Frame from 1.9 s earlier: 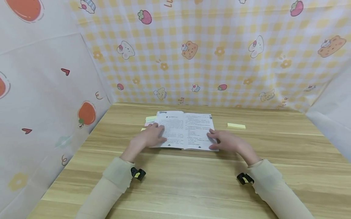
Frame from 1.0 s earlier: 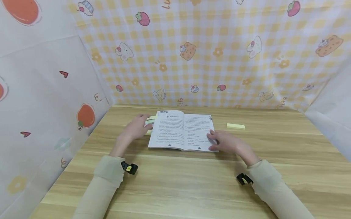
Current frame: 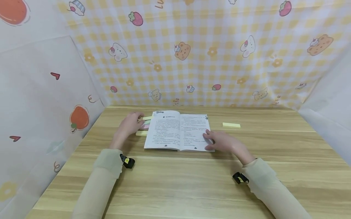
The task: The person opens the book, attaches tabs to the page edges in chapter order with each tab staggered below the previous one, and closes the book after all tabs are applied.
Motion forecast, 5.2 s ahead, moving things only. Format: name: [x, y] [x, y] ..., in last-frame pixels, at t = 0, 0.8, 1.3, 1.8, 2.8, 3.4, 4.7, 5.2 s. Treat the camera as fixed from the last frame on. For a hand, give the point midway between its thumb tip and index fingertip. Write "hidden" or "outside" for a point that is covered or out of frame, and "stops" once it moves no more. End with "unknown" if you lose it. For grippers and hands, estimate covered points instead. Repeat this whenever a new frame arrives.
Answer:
green sticky tab pad: [147, 122] [147, 122] [147, 122] [147, 122] [146, 122] [144, 120] [136, 110] [141, 107]
left hand: [141, 119] [141, 122] [141, 123] [141, 122] [139, 123] [136, 124] [127, 116] [131, 113]

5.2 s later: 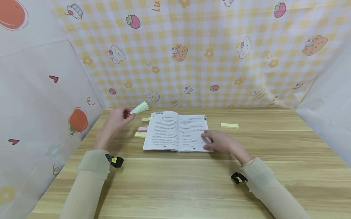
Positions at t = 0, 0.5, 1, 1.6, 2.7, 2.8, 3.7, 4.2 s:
green sticky tab pad: [139, 108] [147, 107] [155, 108] [165, 112] [184, 123] [186, 123] [189, 128] [189, 129]
left hand: [130, 114] [137, 113] [145, 115] [156, 118] [174, 127] [176, 127] [180, 131] [179, 132]
right hand: [200, 142] [201, 134] [202, 125] [200, 121] [194, 122] [194, 123] [193, 128] [192, 129]

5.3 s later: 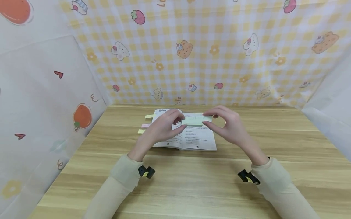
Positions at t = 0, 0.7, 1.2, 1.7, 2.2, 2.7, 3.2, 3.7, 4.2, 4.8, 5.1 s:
green sticky tab pad: [193, 123] [201, 117] [211, 122] [222, 125] [227, 126] [232, 128] [234, 129] [235, 131] stops
single green sticky tab: [200, 118] [209, 110] [214, 108] [215, 107] [216, 106] [220, 105] [229, 101] [235, 99] [238, 98] stops
left hand: [183, 124] [191, 119] [202, 124] [213, 126] [218, 127] [224, 128] [226, 129] [228, 130] stops
right hand: [202, 120] [214, 112] [219, 109] [220, 109] [221, 108] [225, 106] [234, 103] [240, 101] [244, 99] stops

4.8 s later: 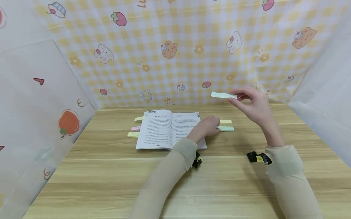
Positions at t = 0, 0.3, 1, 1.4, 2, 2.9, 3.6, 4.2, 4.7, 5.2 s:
single green sticky tab: [224, 96] [224, 96] [222, 96] [222, 97] [218, 100] [213, 107] [209, 112] [208, 115] [206, 117] [205, 119]
left hand: [217, 129] [216, 129] [215, 127] [215, 121] [203, 117] [195, 116] [195, 119] [195, 121] [195, 123] [195, 125]
right hand: [229, 97] [229, 98] [227, 98] [227, 99] [222, 101] [217, 107] [212, 113] [210, 115] [208, 117] [206, 118]

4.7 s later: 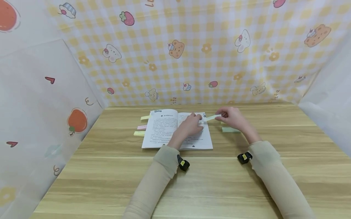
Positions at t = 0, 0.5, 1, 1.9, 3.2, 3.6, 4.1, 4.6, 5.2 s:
right hand: [215, 117] [213, 119] [212, 118] [213, 118] [212, 122] [210, 124] [209, 124] [209, 124] [207, 127]

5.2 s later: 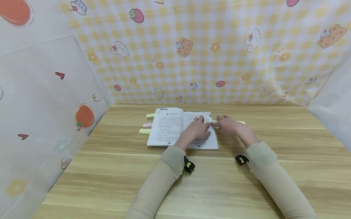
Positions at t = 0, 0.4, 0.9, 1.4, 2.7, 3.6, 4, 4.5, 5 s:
left hand: [209, 127] [208, 128] [207, 124] [206, 120] [185, 123] [171, 131] [169, 132] [171, 135] [176, 138]
right hand: [213, 127] [212, 126] [210, 122] [211, 119] [209, 133] [210, 144] [211, 143] [211, 143] [210, 147]

